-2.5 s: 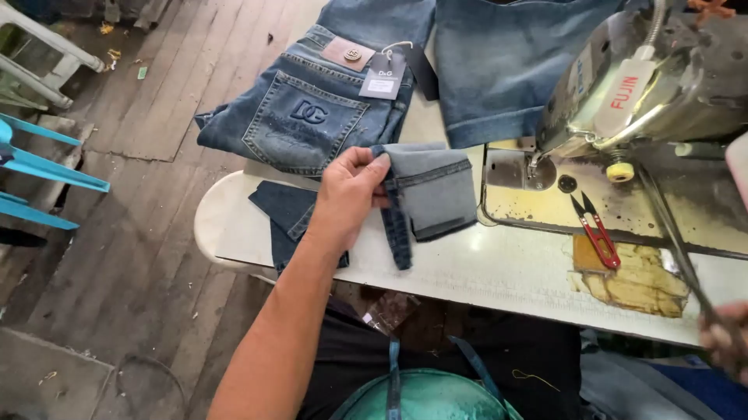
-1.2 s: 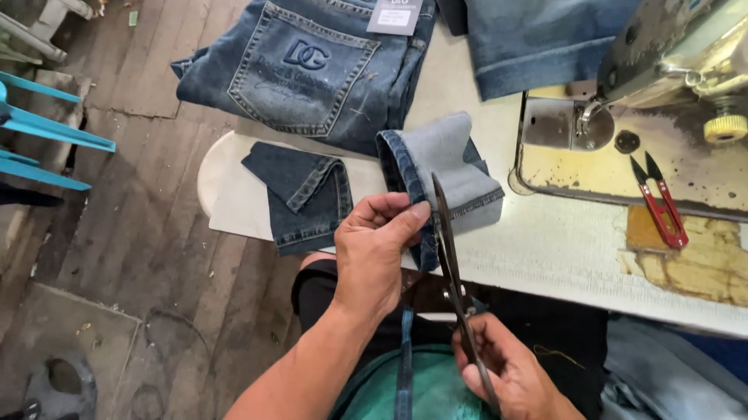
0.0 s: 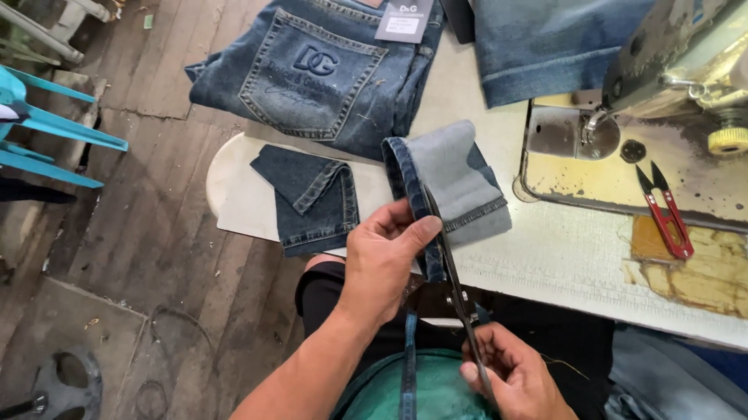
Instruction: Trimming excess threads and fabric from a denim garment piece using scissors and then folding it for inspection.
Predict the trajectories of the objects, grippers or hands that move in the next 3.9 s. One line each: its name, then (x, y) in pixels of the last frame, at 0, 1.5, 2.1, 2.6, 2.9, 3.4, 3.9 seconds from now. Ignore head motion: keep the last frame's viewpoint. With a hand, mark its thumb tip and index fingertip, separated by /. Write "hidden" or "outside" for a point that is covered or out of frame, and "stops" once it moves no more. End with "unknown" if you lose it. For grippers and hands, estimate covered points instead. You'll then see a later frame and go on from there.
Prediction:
large dark tailor's shears: (458, 301) (452, 284) (459, 277) (441, 287) (437, 289) (441, 292) (434, 283)
inside-out denim hem ring: (413, 201) (409, 205) (406, 166) (376, 169) (375, 171) (374, 174) (377, 182)
pale denim offcut strip: (462, 184) (461, 190) (453, 143) (419, 149) (418, 151) (416, 153) (421, 163)
left hand: (436, 221)/(427, 201) (408, 198)/(403, 183) (399, 129)/(392, 112) (386, 188)/(393, 165) (385, 198)/(392, 176) (384, 198)/(394, 178) (388, 214)/(392, 188)
right hand: (462, 360)/(466, 358) (458, 348)/(460, 346) (461, 340)/(468, 334) (448, 347)/(451, 342) (443, 352)/(444, 342) (448, 354)/(458, 349) (441, 338)/(446, 336)

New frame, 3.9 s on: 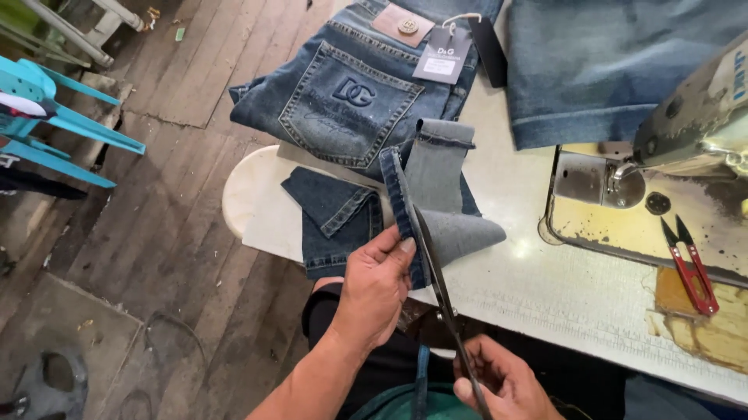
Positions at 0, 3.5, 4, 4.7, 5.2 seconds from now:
red thread snips: (690, 267) (690, 267) (690, 267) (686, 258) (684, 252)
inside-out denim hem ring: (402, 212) (390, 47) stops
pale denim offcut strip: (444, 196) (286, 416) hidden hidden hidden
dark blue denim leg cuff: (335, 219) (335, 219) (335, 219) (357, 229) (399, 257)
left hand: (410, 244)/(413, 218) (277, 384)/(272, 378) (301, 225)/(310, 215) (333, 152)/(350, 162) (451, 178)/(460, 160)
right hand: (453, 374)/(457, 371) (682, 366)/(673, 336) outside/(680, 403) (652, 223)/(685, 207) (644, 258)/(664, 233)

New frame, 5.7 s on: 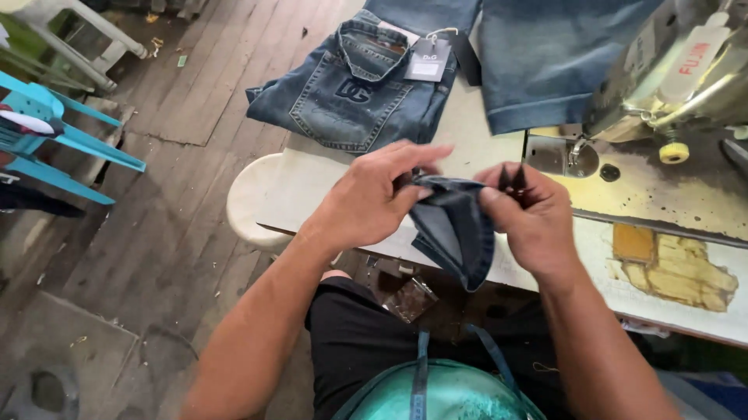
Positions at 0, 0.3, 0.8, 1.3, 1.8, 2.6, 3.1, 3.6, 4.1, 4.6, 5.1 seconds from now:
red thread snips: (512, 187) (519, 188) (540, 188) (502, 206) (510, 206) (473, 237) (470, 241) (474, 240) (471, 239) (468, 233) (466, 231)
dark blue denim leg cuff: (453, 228) (450, 235) (447, 260) (436, 257) (436, 241) (438, 258) (436, 264) (436, 269) (445, 268) stops
left hand: (423, 187)/(447, 149) (414, 184)/(426, 174) (415, 223)/(428, 201) (423, 224)/(432, 224) (423, 218)/(429, 220) (446, 221)/(452, 230) (455, 235)/(454, 234) (457, 244)/(453, 239) (441, 241)/(446, 235) (442, 229)/(453, 228) (433, 227)/(446, 225)
right hand: (482, 193)/(482, 194) (496, 191)/(494, 188) (494, 201)/(491, 190) (465, 218)/(467, 219) (477, 208)/(476, 201) (465, 239)/(449, 258) (467, 245)/(450, 262) (468, 246)/(453, 264) (463, 235)/(452, 261) (458, 235)/(447, 257) (455, 228)/(448, 256)

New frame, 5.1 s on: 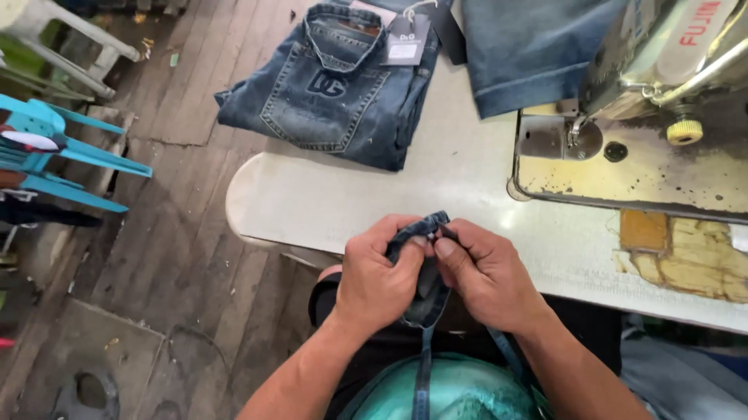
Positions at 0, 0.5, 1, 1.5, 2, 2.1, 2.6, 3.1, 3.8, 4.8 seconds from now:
red thread snips: (450, 237) (452, 231) (459, 233) (447, 228) (440, 229) (438, 228) (453, 228) (457, 234) (452, 231) (449, 225)
dark blue denim leg cuff: (425, 274) (430, 266) (433, 270) (427, 267) (419, 267) (420, 269) (430, 265) (432, 272) (425, 269) (424, 255)

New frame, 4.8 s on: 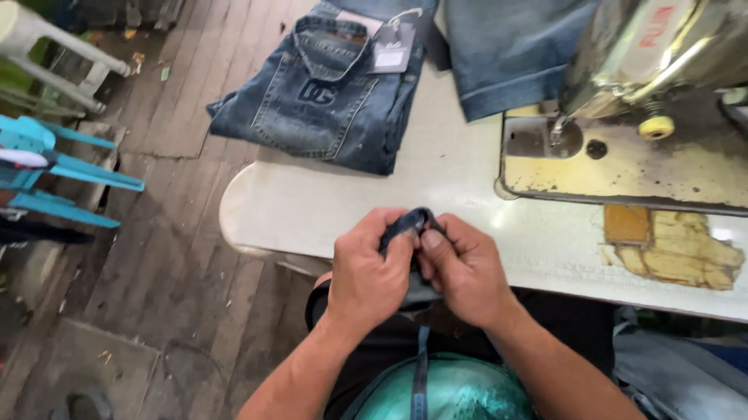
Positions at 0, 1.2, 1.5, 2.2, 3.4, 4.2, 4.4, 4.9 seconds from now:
red thread snips: (437, 226) (439, 249) (443, 249) (435, 243) (433, 241) (438, 232) (445, 238) (463, 242)
dark blue denim leg cuff: (414, 257) (421, 259) (423, 264) (416, 264) (411, 271) (411, 271) (414, 274) (408, 285)
left hand: (400, 230)/(416, 227) (405, 250)/(418, 248) (412, 251)/(424, 247) (400, 242)/(419, 239) (391, 243)/(413, 228) (400, 234)/(419, 227) (409, 235)/(424, 233) (385, 253)/(402, 242)
right hand: (427, 231)/(417, 254) (431, 264)/(423, 276) (433, 261)/(427, 275) (431, 247)/(420, 271) (424, 237)/(418, 261) (427, 238)/(416, 260) (435, 242)/(421, 257) (437, 260)/(443, 251)

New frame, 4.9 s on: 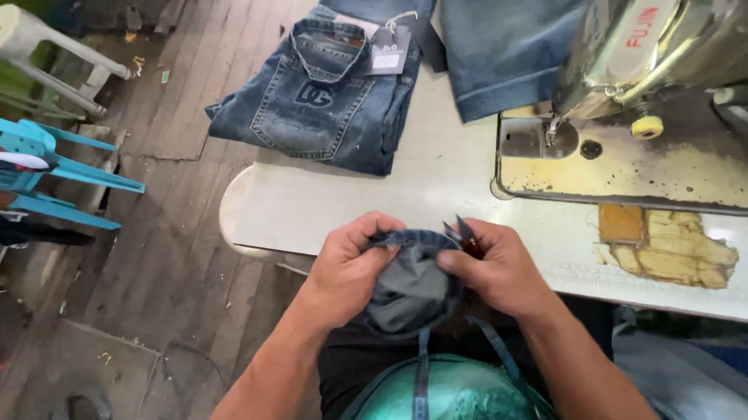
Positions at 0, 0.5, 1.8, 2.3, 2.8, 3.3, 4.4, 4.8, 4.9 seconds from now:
red thread snips: (466, 238) (467, 246) (442, 239) (448, 241) (447, 234) (442, 231) (456, 224) (444, 218) (443, 215)
dark blue denim leg cuff: (411, 280) (424, 238) (433, 228) (436, 229) (431, 224) (427, 229) (429, 219) (422, 220) (418, 223)
left hand: (389, 249)/(406, 238) (397, 250)/(408, 238) (397, 243)/(414, 233) (414, 238)/(426, 233) (405, 237)/(419, 230) (411, 237)/(421, 232) (407, 231)/(423, 218) (409, 224)/(426, 219) (409, 223)/(427, 220)
right hand: (441, 255)/(447, 247) (468, 246)/(454, 254) (433, 244)/(423, 266) (440, 241)/(429, 265) (435, 231)/(425, 254) (437, 231)/(432, 257) (446, 229)/(437, 254) (434, 220)/(430, 247) (434, 220)/(431, 248)

